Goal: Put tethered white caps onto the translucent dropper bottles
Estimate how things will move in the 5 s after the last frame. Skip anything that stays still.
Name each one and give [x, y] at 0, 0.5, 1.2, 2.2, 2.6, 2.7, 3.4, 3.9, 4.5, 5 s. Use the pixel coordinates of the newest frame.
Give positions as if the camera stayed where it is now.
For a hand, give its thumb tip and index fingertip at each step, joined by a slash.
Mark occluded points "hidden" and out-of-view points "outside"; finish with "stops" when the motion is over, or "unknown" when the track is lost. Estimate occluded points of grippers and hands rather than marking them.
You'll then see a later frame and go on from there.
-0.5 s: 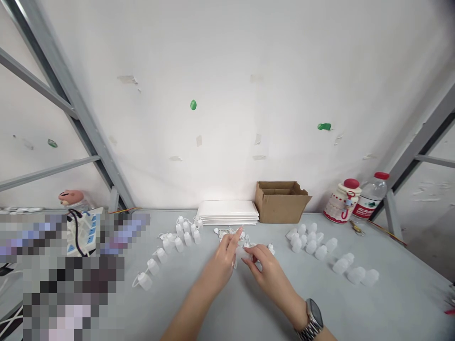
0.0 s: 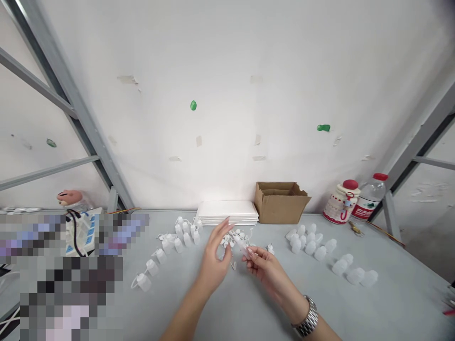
translucent dropper bottle: [242, 246] [240, 251] [245, 248] [242, 248] [241, 253] [240, 251] [242, 253] [252, 242] [246, 247] [246, 250]
white tethered cap: [235, 238] [236, 241] [236, 239] [237, 240] [236, 242] [235, 242] [239, 244] [246, 233] [237, 241] [236, 243]
left hand: [230, 242]/[235, 225] [235, 239]/[234, 236] [236, 240]/[235, 234] [237, 240]/[236, 237] [236, 241]/[237, 238] [236, 240]/[236, 238] [237, 243]/[236, 241] [227, 231]/[236, 231] [228, 235]/[234, 234] [227, 236]/[234, 235]
right hand: [249, 250]/[246, 253] [244, 252]/[244, 250] [246, 252]/[246, 250] [247, 249]/[243, 251] [247, 247]/[241, 257] [243, 253]/[242, 250] [246, 253]/[245, 264] [255, 244]/[252, 247] [247, 251]/[246, 252] [248, 252]/[247, 255]

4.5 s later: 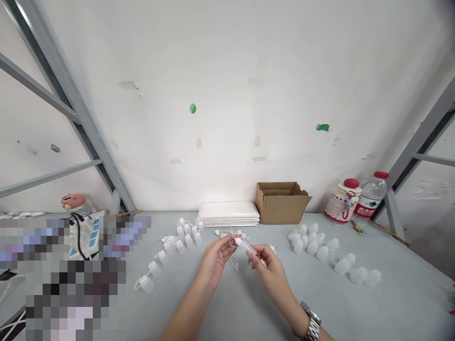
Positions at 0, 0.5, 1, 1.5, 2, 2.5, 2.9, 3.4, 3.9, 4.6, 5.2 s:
left hand: [230, 236]/[236, 235] [229, 237]/[235, 235] [227, 233]/[228, 230] [228, 238]/[229, 234] [229, 239]/[230, 235] [229, 238]/[230, 234] [229, 238]/[230, 234] [229, 238]/[230, 234] [229, 237]/[231, 234] [233, 238]/[238, 239] [230, 236]/[237, 238]
right hand: [249, 251]/[248, 253] [250, 253]/[248, 256] [250, 256]/[248, 256] [252, 262]/[250, 261] [252, 261]/[249, 258] unknown

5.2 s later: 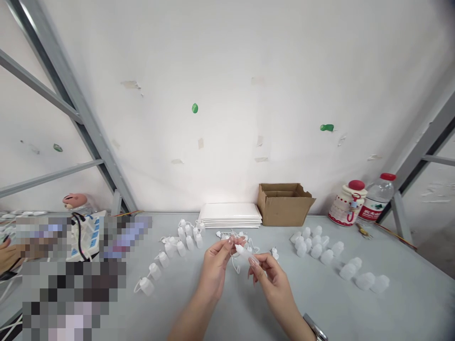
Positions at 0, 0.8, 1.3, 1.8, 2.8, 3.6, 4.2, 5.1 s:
translucent dropper bottle: [247, 257] [218, 250] [174, 262] stops
white tethered cap: [240, 249] [216, 246] [172, 256] stops
translucent dropper bottle: [301, 250] [301, 250] [301, 250] [285, 254] [249, 264] [249, 258] [249, 258] [250, 268]
white tethered cap: hidden hidden hidden hidden [231, 247] [246, 249] [249, 248] [247, 253]
left hand: [232, 238]/[239, 241] [258, 297]/[272, 283] [263, 304]/[274, 290] [236, 264]/[237, 247] [235, 245]/[231, 249] [243, 244]/[243, 248] [248, 250]/[247, 245] [251, 253]/[252, 249]
right hand: [253, 260]/[250, 265] [216, 255]/[220, 258] [170, 270]/[176, 267] [268, 245]/[266, 239] [250, 268]/[248, 266] [246, 262]/[248, 269] [245, 259]/[249, 271] [247, 266]/[252, 284]

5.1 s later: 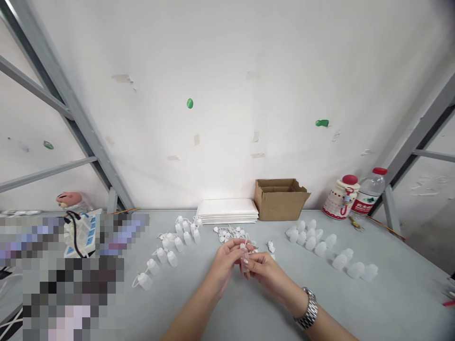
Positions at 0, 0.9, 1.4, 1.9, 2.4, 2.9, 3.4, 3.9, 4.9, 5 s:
translucent dropper bottle: [246, 260] [249, 258] [249, 246] [249, 253] [258, 238] [256, 240] [251, 244] stops
white tethered cap: [243, 246] [242, 244] [242, 243] [240, 243] [229, 236] hidden hidden hidden hidden hidden
left hand: [248, 247]/[248, 243] [241, 249]/[251, 238] [243, 243]/[247, 239] [245, 243]/[248, 244] [227, 231]/[229, 228] [228, 244]/[227, 240] [230, 243]/[230, 243] [228, 246]/[230, 240] [228, 238]/[226, 234] [226, 237]/[229, 233]
right hand: [244, 258]/[248, 275] [251, 261]/[247, 270] [247, 252]/[251, 256] [244, 255]/[250, 258] [255, 242]/[254, 244] [253, 240]/[253, 245] [249, 245]/[249, 251] [247, 246]/[248, 252] [248, 245]/[247, 252] [248, 245]/[245, 249]

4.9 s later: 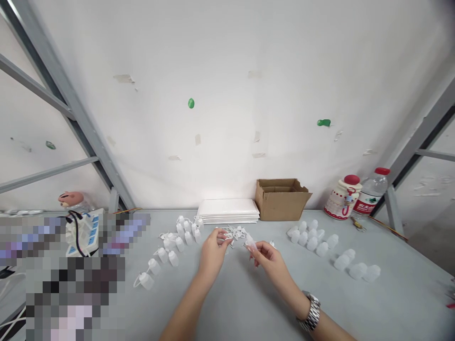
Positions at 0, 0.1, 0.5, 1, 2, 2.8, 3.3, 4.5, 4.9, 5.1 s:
translucent dropper bottle: [251, 244] [251, 244] [250, 245] [249, 247] [245, 257] [247, 252] stops
white tethered cap: [229, 237] [227, 236] [230, 237] [228, 239] [242, 242] [243, 242] [245, 241] [242, 242] [240, 239] [238, 244]
left hand: [229, 238]/[227, 234] [227, 237]/[230, 233] [229, 238]/[234, 234] [230, 242]/[231, 233] [243, 242]/[245, 241] [242, 239]/[245, 237] [243, 240]/[244, 237] [241, 240]/[239, 239] [245, 242]/[243, 234] [245, 245]/[244, 240]
right hand: [249, 245]/[248, 252] [249, 245]/[247, 249] [248, 247]/[246, 248] [248, 248]/[244, 255] [243, 254]/[240, 259] [248, 252]/[246, 261] [253, 244]/[249, 253] [248, 250]/[246, 259] stops

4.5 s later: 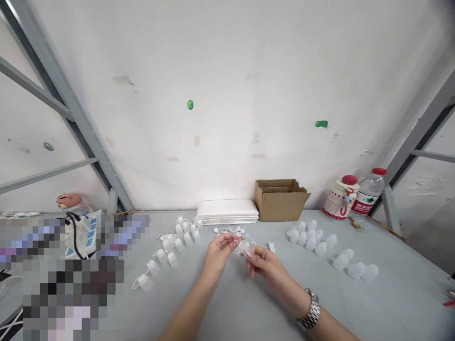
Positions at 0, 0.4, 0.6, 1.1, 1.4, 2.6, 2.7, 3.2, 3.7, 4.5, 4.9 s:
white tethered cap: [241, 242] [239, 239] [238, 244] [236, 251] [234, 252] [236, 247] [236, 247] [239, 246] [239, 247] [240, 244] [243, 240]
left hand: [240, 241]/[238, 239] [244, 242]/[242, 235] [245, 246]/[243, 240] [239, 242]/[239, 247] [238, 240]/[237, 238] [230, 231]/[241, 238] [230, 231]/[242, 239] [228, 228]/[241, 240] [230, 229]/[242, 242] [228, 229]/[237, 234] [222, 226]/[228, 226]
right hand: [247, 251]/[246, 260] [250, 245]/[248, 259] [247, 248]/[247, 260] [245, 258]/[243, 263] [245, 260]/[242, 262] [245, 253]/[247, 265] [246, 253]/[247, 264] [249, 254]/[251, 264] [248, 254]/[250, 264] [250, 252]/[250, 261] [253, 247]/[251, 257]

